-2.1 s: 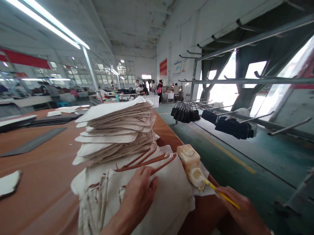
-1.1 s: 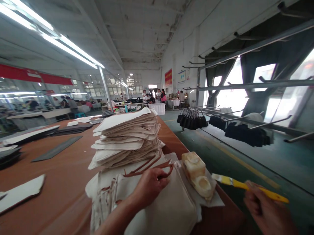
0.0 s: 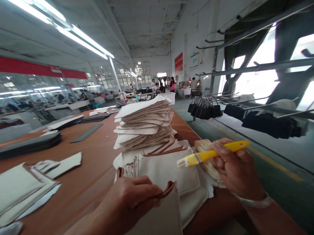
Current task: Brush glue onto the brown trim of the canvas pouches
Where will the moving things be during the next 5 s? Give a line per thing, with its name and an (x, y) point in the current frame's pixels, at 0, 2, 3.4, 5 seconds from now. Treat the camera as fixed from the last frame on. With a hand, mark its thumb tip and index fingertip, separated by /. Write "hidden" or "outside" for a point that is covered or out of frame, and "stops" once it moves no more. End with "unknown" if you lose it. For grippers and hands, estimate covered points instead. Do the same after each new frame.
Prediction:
yellow glue brush: (212, 154) (237, 171) (165, 150) hidden
brown-trimmed canvas pouch: (152, 212) (138, 188) (140, 203) outside
left hand: (158, 198)/(161, 201) (143, 166)/(134, 170) (141, 171)/(143, 175) (70, 181)/(64, 188)
right hand: (212, 142)/(215, 152) (242, 161)/(249, 178) (162, 144)/(165, 150) unknown

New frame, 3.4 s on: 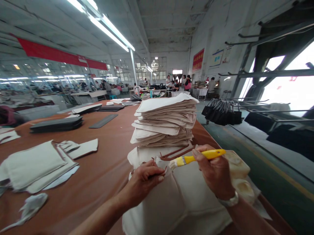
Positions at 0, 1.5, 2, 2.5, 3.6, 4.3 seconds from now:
yellow glue brush: (197, 158) hidden hidden hidden (265, 175) (279, 193)
brown-trimmed canvas pouch: (155, 206) (61, 215) (108, 162) stops
brown-trimmed canvas pouch: (196, 186) (196, 186) (196, 186) (190, 195) (203, 216) (206, 222)
left hand: (166, 176)/(165, 180) (94, 171)/(88, 176) (170, 157)/(169, 155) (207, 165)/(205, 157) (218, 197)/(219, 195) (216, 207)/(216, 200)

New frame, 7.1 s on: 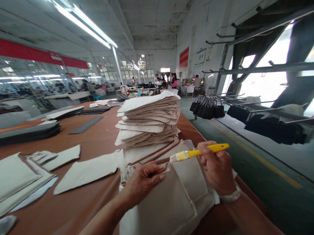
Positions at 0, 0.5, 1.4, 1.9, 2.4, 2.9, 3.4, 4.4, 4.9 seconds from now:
yellow glue brush: (199, 152) hidden hidden hidden hidden (248, 176) (237, 167) (287, 176) outside
brown-trimmed canvas pouch: (159, 206) (157, 201) outside (91, 178) stops
brown-trimmed canvas pouch: (189, 180) (189, 180) (189, 180) (189, 180) (177, 188) (191, 192) (201, 206) (181, 215) hidden
left hand: (166, 174)/(168, 176) (169, 192)/(174, 189) (81, 193)/(83, 191) (119, 142)/(121, 142) (187, 157)/(183, 156) (195, 168)/(195, 170) (201, 182)/(200, 187) (196, 205)/(191, 208) (226, 156)/(204, 165)

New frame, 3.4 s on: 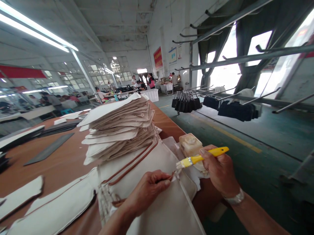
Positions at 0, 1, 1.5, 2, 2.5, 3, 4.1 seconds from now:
yellow glue brush: (202, 157) (234, 156) (257, 155) (209, 156) (215, 168) hidden (187, 157)
brown-trimmed canvas pouch: (164, 212) (143, 234) hidden (109, 202) (124, 192) (123, 202) (129, 213)
left hand: (173, 182)/(175, 186) (169, 209)/(166, 213) (166, 159)/(161, 169) (127, 153)/(129, 159) (132, 159)/(130, 156) (133, 163)/(132, 169) (145, 201)/(148, 202)

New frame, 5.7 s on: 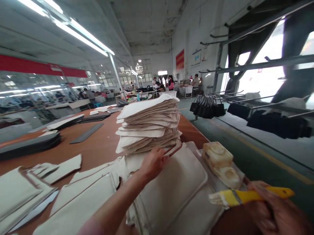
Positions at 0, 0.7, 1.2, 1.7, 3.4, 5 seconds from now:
yellow glue brush: (250, 195) (252, 169) (247, 167) (243, 173) hidden (272, 172)
brown-trimmed canvas pouch: (172, 189) (187, 196) (200, 218) (181, 216) (104, 199) (104, 199)
brown-trimmed canvas pouch: hidden (167, 171) (167, 171) (167, 171) (166, 180) (182, 199)
left hand: (166, 157)/(166, 156) (195, 164)/(194, 166) (208, 185)/(204, 193) (203, 205)/(203, 206) (171, 152)/(169, 150) (184, 166)/(184, 169)
right hand: (256, 186)/(266, 212) (260, 160)/(264, 173) (247, 157)/(244, 165) (248, 164)/(246, 172) unknown

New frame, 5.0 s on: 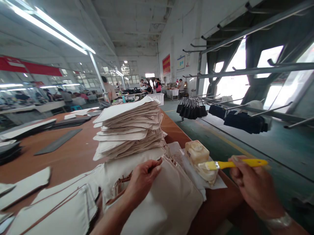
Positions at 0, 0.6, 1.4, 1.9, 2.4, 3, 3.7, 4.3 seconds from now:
yellow glue brush: (232, 164) (202, 158) (226, 166) (237, 172) (246, 177) (209, 183) (190, 182) (195, 189)
brown-trimmed canvas pouch: (159, 199) (166, 208) (172, 218) (183, 179) (139, 225) (143, 226) (143, 229) outside
left hand: (162, 166)/(163, 170) (170, 181)/(172, 186) (174, 199)/(178, 194) (167, 160)/(172, 165) (144, 188)/(136, 206) (162, 187)/(160, 183) (167, 197)/(165, 197) (164, 216)/(167, 215)
right hand: (233, 160)/(231, 164) (202, 146)/(202, 155) (220, 159)/(217, 165) unknown

